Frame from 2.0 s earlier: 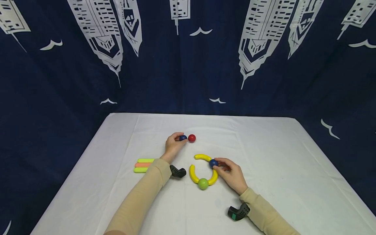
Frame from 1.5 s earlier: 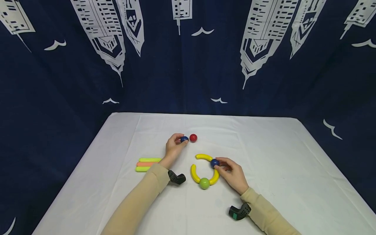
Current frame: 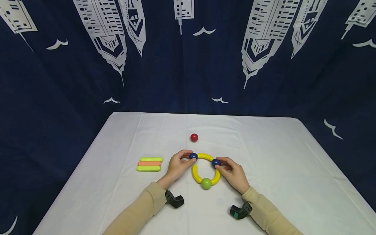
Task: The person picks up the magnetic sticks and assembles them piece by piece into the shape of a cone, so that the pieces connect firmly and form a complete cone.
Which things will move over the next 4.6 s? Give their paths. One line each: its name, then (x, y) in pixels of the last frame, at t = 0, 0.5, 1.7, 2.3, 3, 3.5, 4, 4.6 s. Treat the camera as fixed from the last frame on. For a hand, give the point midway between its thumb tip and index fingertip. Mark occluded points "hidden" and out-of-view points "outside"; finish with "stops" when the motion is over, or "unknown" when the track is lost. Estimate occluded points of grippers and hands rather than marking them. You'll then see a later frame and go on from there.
blue magnetic ball: (193, 157) (193, 158) (195, 158) (196, 161) (191, 162) stops
left hand: (198, 156) (197, 158) (201, 172) (201, 173) (197, 173) (193, 170) (192, 162) (170, 146)

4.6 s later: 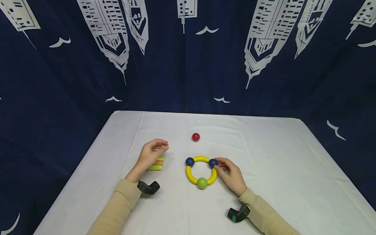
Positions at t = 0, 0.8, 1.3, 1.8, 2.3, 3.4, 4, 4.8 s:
blue magnetic ball: (190, 162) (190, 162) (190, 162) (190, 162) (189, 161) (190, 162) (190, 162) (196, 154)
lime green magnetic stick: (160, 159) (156, 158) (157, 157) (157, 149) (157, 147) (190, 149) (191, 151) (197, 143)
left hand: (172, 145) (160, 155) (162, 155) (161, 147) (163, 142) (194, 145) (195, 148) (185, 146)

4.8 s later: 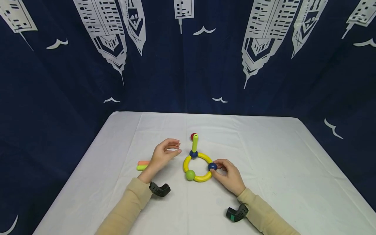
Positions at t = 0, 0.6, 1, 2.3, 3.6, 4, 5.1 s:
blue magnetic ball: (194, 154) (198, 153) (199, 154) (204, 154) (206, 155) (207, 156) (210, 158)
lime green magnetic stick: (195, 143) (201, 142) (201, 143) (207, 144) (209, 145) (211, 146) (215, 148)
orange magnetic stick: (144, 163) (144, 163) (144, 163) (154, 158) (176, 147) (184, 148) (187, 149)
left hand: (183, 146) (163, 146) (156, 151) (159, 157) (180, 142) (190, 144) (192, 146)

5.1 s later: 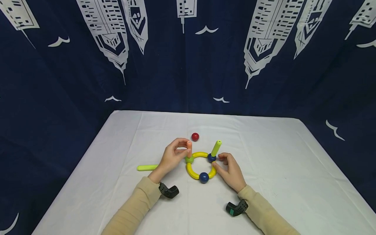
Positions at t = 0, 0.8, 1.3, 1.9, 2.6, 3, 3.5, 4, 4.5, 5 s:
blue magnetic ball: (211, 158) (213, 159) (213, 161) (214, 163) (214, 167) stops
lime green magnetic stick: (216, 148) (218, 151) (219, 153) (220, 155) (219, 160) stops
orange magnetic stick: (189, 149) (190, 147) (194, 141) (198, 139) (205, 139) stops
lime green magnetic stick: (147, 168) (147, 168) (147, 168) (151, 168) (151, 163) (165, 153) (184, 148) (191, 152) stops
left hand: (193, 146) (182, 146) (163, 154) (160, 167) (161, 160) (172, 148) (188, 144) (196, 148) (195, 148) (192, 125)
right hand: (219, 160) (217, 159) (218, 161) (218, 163) (218, 168) (218, 169) (218, 169) (218, 169) (219, 167) (219, 164)

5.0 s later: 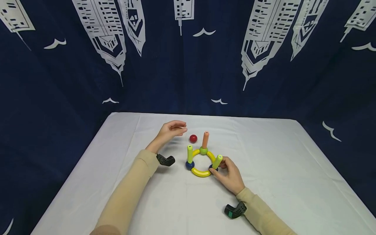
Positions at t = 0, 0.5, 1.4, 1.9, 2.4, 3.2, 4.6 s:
blue magnetic ball: (213, 168) (213, 169) (212, 172) (211, 172) (212, 173) (212, 173) (209, 180)
lime green magnetic stick: (217, 162) (217, 162) (215, 164) (215, 165) (215, 165) (215, 165) (211, 172)
orange magnetic stick: (205, 140) (205, 140) (207, 141) (207, 141) (207, 142) (207, 142) (213, 148)
red magnetic ball: (193, 138) (193, 138) (193, 132) (199, 124) (207, 124) (209, 130) (216, 136)
left hand: (190, 127) (198, 131) (198, 131) (203, 122) (210, 122) (214, 129) (194, 148)
right hand: (217, 166) (217, 167) (216, 170) (215, 170) (221, 152) (210, 144) (216, 142)

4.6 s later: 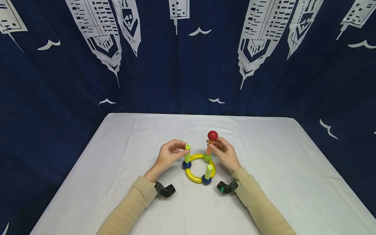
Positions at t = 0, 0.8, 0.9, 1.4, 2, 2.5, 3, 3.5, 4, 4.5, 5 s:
lime green magnetic stick: (209, 172) (208, 173) (208, 173) (208, 173) (208, 173) (207, 172) (206, 170) (205, 167) (204, 166) (204, 166) (199, 163)
orange magnetic stick: (210, 148) (205, 150) (204, 150) (203, 150) (203, 152) (203, 151) (203, 151) (205, 153) (206, 154) hidden hidden
lime green magnetic stick: (187, 153) (191, 153) (191, 153) (192, 154) (192, 155) (192, 155) (192, 155) (192, 157) (192, 158) (193, 160) hidden
red magnetic ball: (213, 136) (202, 139) (202, 140) (199, 142) (199, 142) (199, 141) (199, 142) (201, 145) (202, 147) (203, 150) (200, 147)
left hand: (191, 148) (196, 146) (197, 146) (199, 148) (199, 143) (200, 142) (200, 142) (202, 146) (203, 147) (204, 151) (202, 147)
right hand: (214, 142) (207, 144) (207, 144) (205, 145) (211, 144) (215, 162) (212, 166) (209, 163) (208, 162) (209, 161) (206, 161)

